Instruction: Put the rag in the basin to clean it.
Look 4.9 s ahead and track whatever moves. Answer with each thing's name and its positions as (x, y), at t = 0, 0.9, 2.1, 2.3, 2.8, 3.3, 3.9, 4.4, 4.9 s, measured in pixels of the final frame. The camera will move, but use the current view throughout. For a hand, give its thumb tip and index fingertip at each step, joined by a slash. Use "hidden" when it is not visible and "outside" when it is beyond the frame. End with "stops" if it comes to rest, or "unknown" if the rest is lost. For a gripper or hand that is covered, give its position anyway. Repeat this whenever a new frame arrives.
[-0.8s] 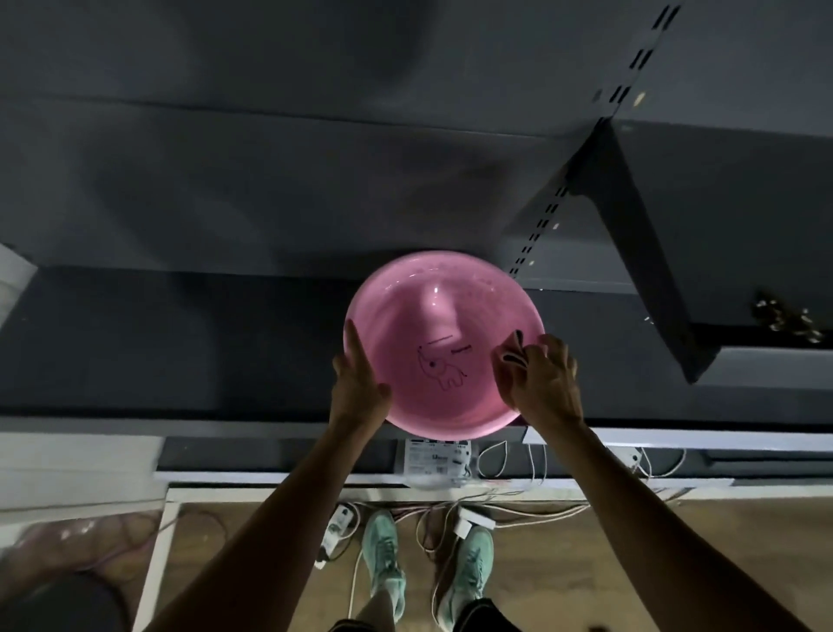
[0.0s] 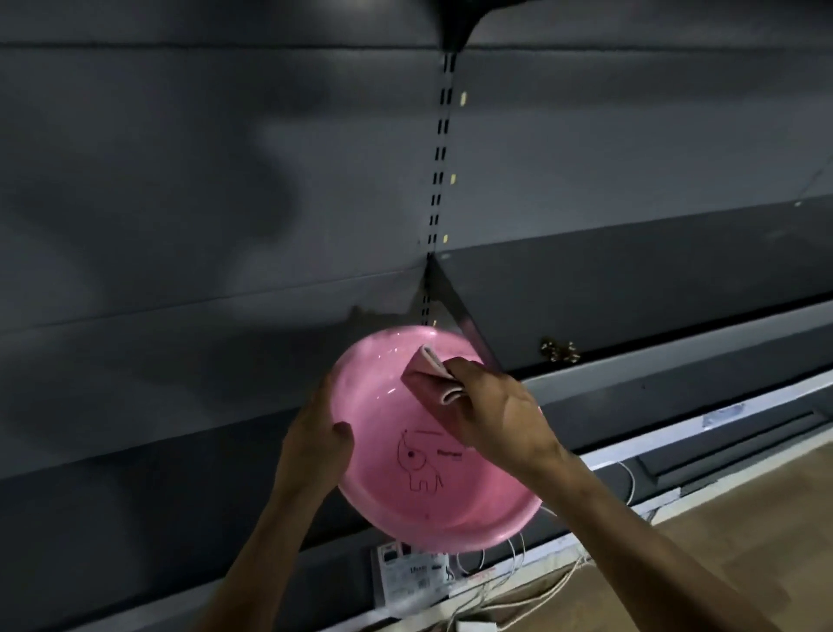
pink plastic basin with elephant drawing: (436, 438) (509, 431) (506, 447) (517, 449) (534, 448) (522, 439) (508, 399) (501, 402) (515, 443)
folded pink rag: (433, 383) (590, 316) (525, 315) (627, 296) (653, 298) (492, 348) (627, 285) (461, 348) (560, 324)
small pile of dark debris: (560, 351) (560, 351) (466, 442) (480, 443) (509, 439) (495, 434) (486, 402) (477, 403) (486, 430)
left hand: (339, 430)/(345, 363) (411, 394)/(421, 347) (397, 401)/(401, 348) (409, 407)/(422, 359) (437, 407)/(445, 359) (422, 400)/(427, 351) (422, 372)/(429, 327) (411, 376)/(416, 333) (412, 409)/(421, 350)
right hand: (425, 385)/(445, 381) (603, 324)/(592, 300) (536, 316)/(532, 310) (634, 290)/(633, 301) (671, 317)/(661, 302) (508, 359)/(498, 343) (634, 296)/(633, 279) (471, 347)/(455, 340) (583, 341)/(563, 316)

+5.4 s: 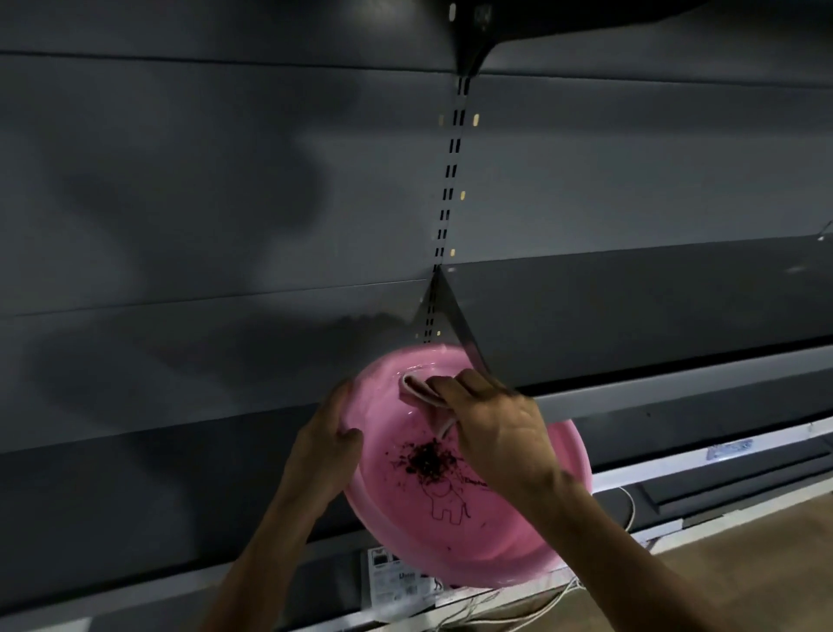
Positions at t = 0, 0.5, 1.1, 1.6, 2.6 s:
pink plastic basin with elephant drawing: (466, 465) (377, 485) (366, 476) (359, 454) (357, 453)
folded pink rag: (428, 397) (408, 443) (382, 502) (378, 493) (355, 477)
small pile of dark debris: (429, 461) (345, 493) (339, 484) (340, 464) (324, 455)
left hand: (354, 438)/(363, 380) (275, 496)/(276, 445) (294, 528)/(259, 488) (300, 493)/(267, 466) (331, 490)/(329, 451)
right hand: (448, 418)/(430, 391) (416, 457)/(410, 446) (412, 514)/(384, 496) (402, 493)/(378, 481) (375, 483)/(357, 470)

